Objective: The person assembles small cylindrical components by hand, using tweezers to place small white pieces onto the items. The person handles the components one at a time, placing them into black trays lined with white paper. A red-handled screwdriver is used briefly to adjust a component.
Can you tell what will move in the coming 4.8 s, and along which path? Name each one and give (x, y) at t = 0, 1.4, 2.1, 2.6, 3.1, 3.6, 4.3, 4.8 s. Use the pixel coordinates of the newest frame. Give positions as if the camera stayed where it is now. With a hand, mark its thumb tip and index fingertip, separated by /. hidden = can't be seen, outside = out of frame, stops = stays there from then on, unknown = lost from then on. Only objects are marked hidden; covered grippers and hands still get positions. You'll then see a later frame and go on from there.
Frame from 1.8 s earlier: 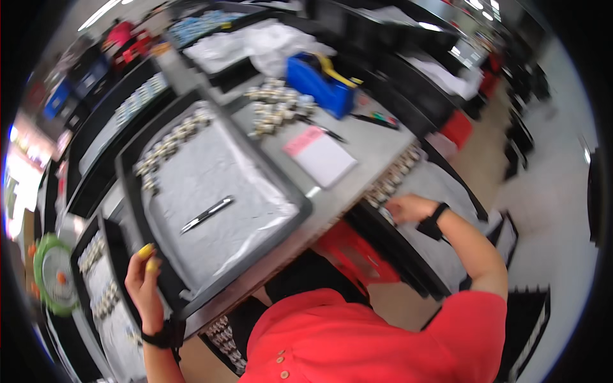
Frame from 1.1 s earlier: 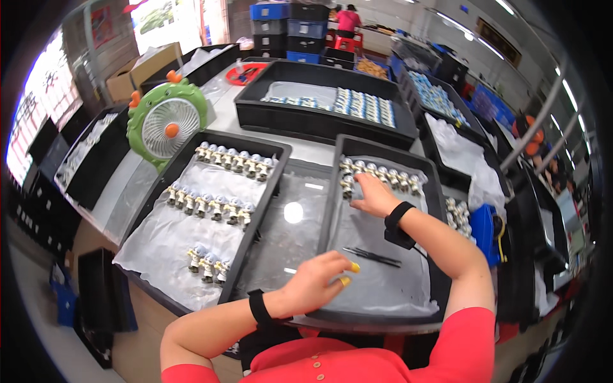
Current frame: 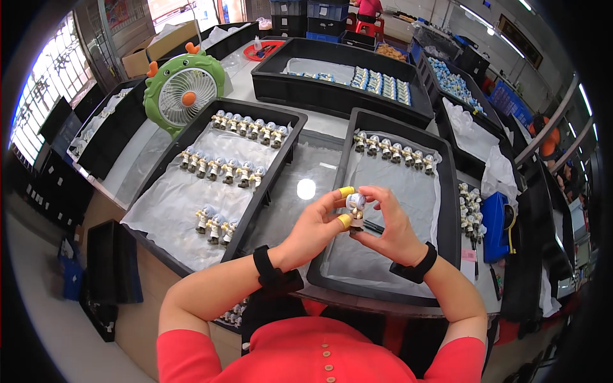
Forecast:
small white-haired figurine: (356, 211) (359, 210) (363, 217) (361, 216) (359, 216) (356, 218) (354, 213) (351, 230)
left hand: (351, 217)/(352, 191) (341, 204)/(357, 200) (352, 214)/(362, 210) (350, 210)/(368, 207) (345, 206)/(365, 206) (342, 204)/(364, 208) (348, 203)/(363, 197) (363, 229)/(363, 207)
right hand: (358, 232)/(363, 191) (353, 236)/(363, 183) (352, 240)/(361, 189) (349, 249)/(373, 176) (350, 250)/(357, 193) (353, 245)/(355, 198) (361, 241)/(362, 191) (368, 235)/(363, 211)

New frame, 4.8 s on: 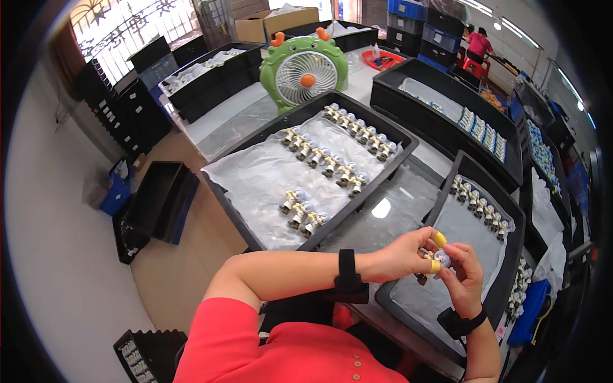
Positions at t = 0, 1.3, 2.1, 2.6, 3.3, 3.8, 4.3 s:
small white-haired figurine: (435, 263) (278, 189) (279, 189) stops
left hand: (440, 266)/(445, 246) (281, 189)/(289, 178) (280, 188)/(292, 172) (261, 230)/(266, 224) unknown
right hand: (439, 273)/(445, 249) (456, 256)/(454, 251) (451, 252)/(448, 247) (446, 254)/(444, 249) (438, 257)/(437, 253) (436, 259)/(435, 254) (440, 254)/(439, 249)

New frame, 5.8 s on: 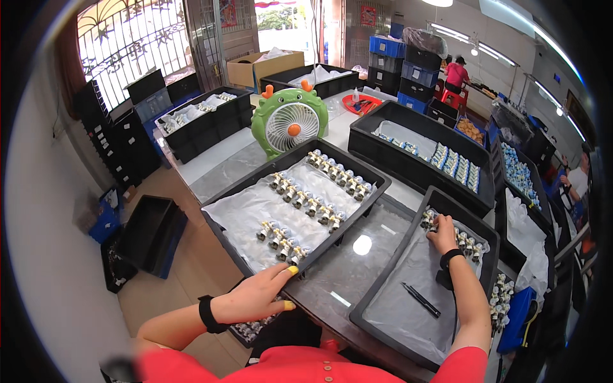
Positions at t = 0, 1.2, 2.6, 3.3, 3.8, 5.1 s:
small white-haired figurine: (436, 224) (442, 221) (403, 253) stops
left hand: (288, 306)/(296, 271) (285, 307)/(298, 283) (402, 269)/(408, 249) stops
right hand: (430, 236)/(436, 223) (433, 229)/(442, 214) (398, 287)/(410, 247) stops

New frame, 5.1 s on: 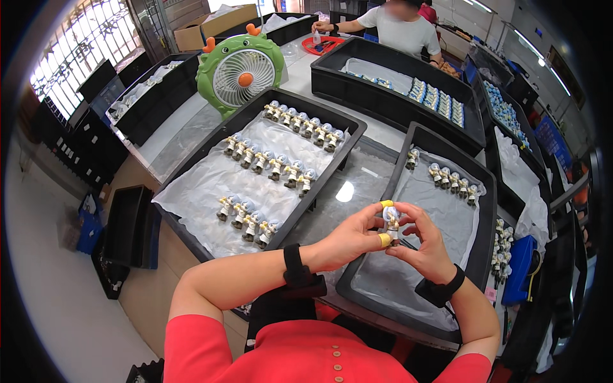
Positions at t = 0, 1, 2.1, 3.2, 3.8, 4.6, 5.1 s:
small white-haired figurine: (391, 225) (392, 223) (397, 228) (389, 231) (331, 181) (214, 197) (214, 199)
left hand: (392, 236)/(396, 208) (386, 237)/(394, 204) (385, 218)/(394, 204) (380, 219)/(402, 217) (334, 183)/(341, 171) (227, 194)/(224, 185) (308, 170)/(305, 148)
right hand: (389, 253)/(398, 205) (389, 251)/(398, 203) (389, 252)/(411, 201) (381, 258)/(410, 196) (400, 251)/(425, 191) (403, 244)/(418, 192) (408, 227)/(409, 207)

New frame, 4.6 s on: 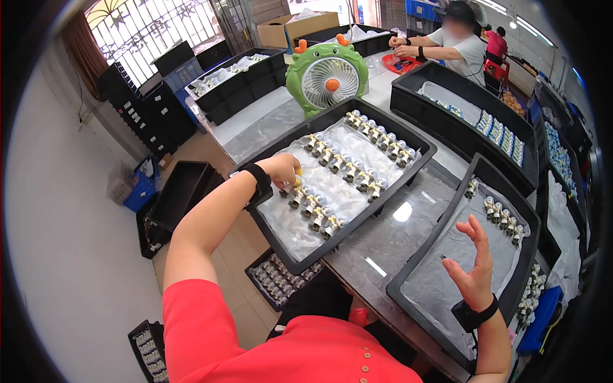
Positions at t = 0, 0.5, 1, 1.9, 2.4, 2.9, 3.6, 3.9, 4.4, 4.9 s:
small white-haired figurine: (489, 207) (489, 207) (489, 207) (472, 211) (450, 247) (451, 243) stops
left hand: (300, 186)/(298, 178) (382, 179)/(382, 160) (446, 241)/(446, 228) (444, 253)/(450, 236) (446, 252)/(450, 235) (442, 239)/(451, 231) (442, 247)/(448, 227) (445, 252)/(452, 227) (445, 243)/(453, 228) (442, 237)/(451, 228)
right hand: (449, 263)/(472, 218) (456, 251)/(461, 233) (461, 248)/(465, 237) (467, 217)/(474, 202) (444, 259)/(456, 233) (439, 269)/(461, 223) (437, 270)/(458, 224) (434, 270)/(458, 226) (433, 269)/(465, 219) (435, 266)/(466, 218)

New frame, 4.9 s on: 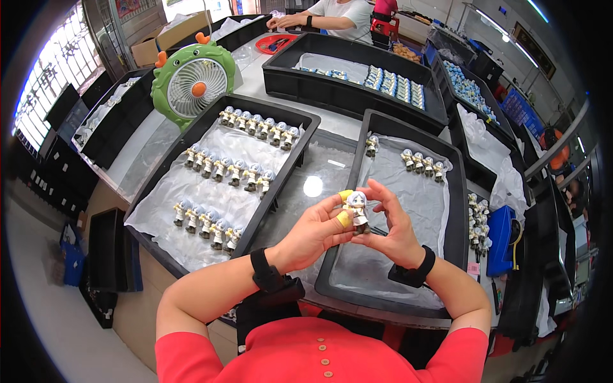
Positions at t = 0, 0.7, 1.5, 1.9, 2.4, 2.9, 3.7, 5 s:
small white-haired figurine: (358, 212) (350, 226) (356, 228) (352, 226) (350, 224) (256, 179) (175, 201) hidden
small white-haired figurine: (408, 160) (408, 160) (408, 160) (408, 160) (408, 160) (408, 160) (408, 160) (364, 214)
left hand: (348, 211)/(357, 197) (358, 219)/(368, 212) (348, 213)/(372, 209) (344, 206)/(371, 207) (344, 205)/(372, 212) (283, 168)/(288, 161) (173, 203)/(177, 192) (363, 212)/(368, 193)
right hand: (354, 241)/(371, 182) (354, 246)/(353, 209) (351, 257)/(352, 205) (353, 257)/(354, 202) (366, 249)/(352, 202) (385, 229)/(369, 188) (372, 209)/(366, 199) (365, 228)/(368, 197)

